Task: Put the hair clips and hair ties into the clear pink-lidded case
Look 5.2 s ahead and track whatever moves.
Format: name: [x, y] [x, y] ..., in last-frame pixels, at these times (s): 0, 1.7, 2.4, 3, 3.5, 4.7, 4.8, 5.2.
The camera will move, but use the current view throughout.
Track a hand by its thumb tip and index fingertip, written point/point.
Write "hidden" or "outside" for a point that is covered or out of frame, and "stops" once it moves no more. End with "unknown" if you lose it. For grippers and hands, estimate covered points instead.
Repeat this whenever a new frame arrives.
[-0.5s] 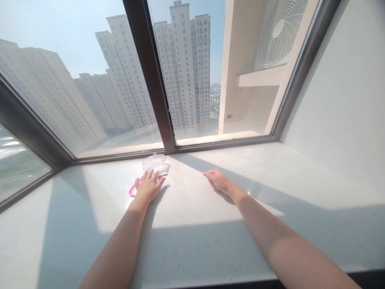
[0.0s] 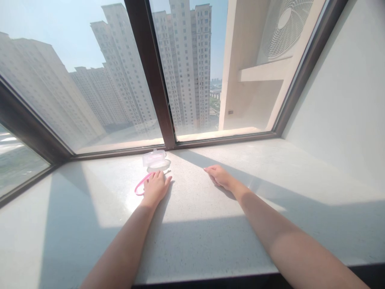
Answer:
clear plastic case with pink handle: [155, 159] [155, 159] [155, 159] [158, 160] [187, 166] [190, 170] stops
pink oval tray: [143, 185] [190, 196] stops
left hand: [170, 177]/[166, 177] [174, 185]/[177, 190] [153, 160]/[143, 151] [155, 165]/[153, 161] [180, 175]/[179, 173] stops
right hand: [204, 169]/[213, 176] [205, 168]/[213, 174] [205, 168]/[212, 174] [205, 169]/[212, 175] [204, 169]/[206, 168] [202, 180]/[200, 171] stops

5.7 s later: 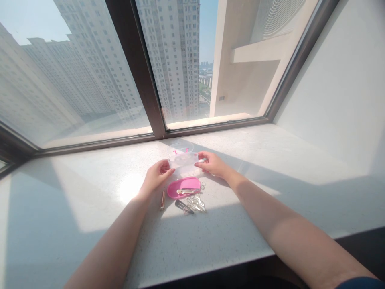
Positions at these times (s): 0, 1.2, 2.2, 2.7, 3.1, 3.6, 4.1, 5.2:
bunny-shaped metal hair clip: [192, 203] [192, 203] hidden hidden hidden [180, 168] [181, 169] [179, 163]
bunny-shaped metal hair clip: [200, 202] [200, 202] [206, 212] [207, 213] [196, 198] [182, 180] [186, 177] [193, 167]
left hand: [174, 169]/[173, 164] [163, 162]/[163, 164] [203, 214]/[207, 217] [207, 212]/[209, 215] unknown
right hand: [195, 165]/[194, 158] [199, 157]/[200, 151] [199, 159]/[198, 158] [199, 159]/[198, 158] [199, 158]/[199, 158] [194, 161]/[194, 163] [184, 182]/[185, 182] [193, 165]/[195, 164]

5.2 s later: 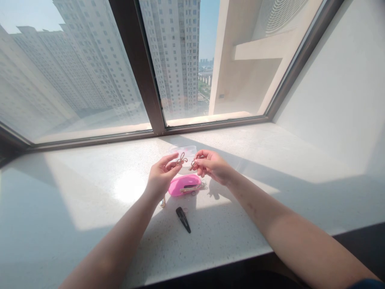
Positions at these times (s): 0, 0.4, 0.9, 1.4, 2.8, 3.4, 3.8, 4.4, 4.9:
bunny-shaped metal hair clip: [194, 165] [196, 162] [198, 155] [193, 158] stops
left hand: [184, 166]/[180, 156] [178, 162]/[176, 160] [180, 166]/[174, 166] [184, 168]/[177, 166] [184, 169]/[178, 167] [182, 168]/[177, 166] [180, 166]/[175, 164] [181, 167]/[176, 166] [182, 167]/[178, 166]
right hand: [194, 162]/[196, 161] [195, 163]/[194, 161] [196, 155]/[197, 157] [191, 168]/[188, 166] stops

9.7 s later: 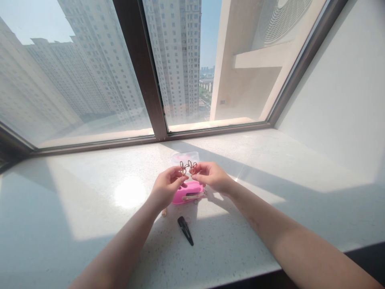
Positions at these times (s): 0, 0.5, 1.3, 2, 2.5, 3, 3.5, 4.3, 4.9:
bunny-shaped metal hair clip: [183, 169] [188, 174] [190, 174] [190, 174] [192, 176] [202, 166] [205, 161] [190, 172] [190, 174]
bunny-shaped metal hair clip: [192, 167] [191, 171] [193, 171] [192, 172] [194, 172] [204, 162] [207, 157] [192, 171] [192, 174]
left hand: [188, 177]/[187, 173] [191, 180]/[187, 180] [190, 180]/[193, 180] [191, 179]/[194, 183] [188, 176]/[189, 179] [176, 166]/[175, 156] [182, 178]/[185, 176] stops
right hand: [192, 178]/[191, 176] [191, 183]/[188, 178] [190, 184]/[190, 177] [189, 184]/[190, 180] [191, 174]/[192, 177] [199, 165]/[200, 168] [203, 160]/[204, 160] [191, 171]/[186, 170] [193, 172]/[188, 173]

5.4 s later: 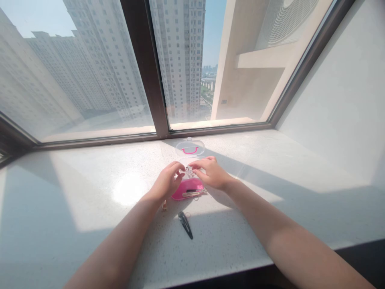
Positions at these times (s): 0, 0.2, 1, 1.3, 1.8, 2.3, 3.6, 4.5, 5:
slim gold alligator clip: [164, 206] [164, 206] [164, 206] [164, 206] [164, 206] [164, 205] [156, 285] [167, 189] [170, 160]
slim gold alligator clip: [191, 194] [191, 194] [191, 194] [191, 194] [191, 194] [191, 194] [196, 183] [195, 172] [197, 159]
left hand: [183, 174]/[185, 173] [182, 174]/[186, 173] [183, 175]/[186, 171] [183, 175]/[186, 170] [182, 180]/[183, 183] [174, 206]/[158, 205] [149, 283]/[183, 252] unknown
right hand: [194, 170]/[188, 169] [194, 174]/[185, 166] [198, 163]/[193, 164] [197, 164]/[193, 165] [200, 171]/[196, 168] [189, 199]/[187, 198] [194, 185]/[193, 186] [196, 179]/[189, 171] [200, 161]/[200, 158]

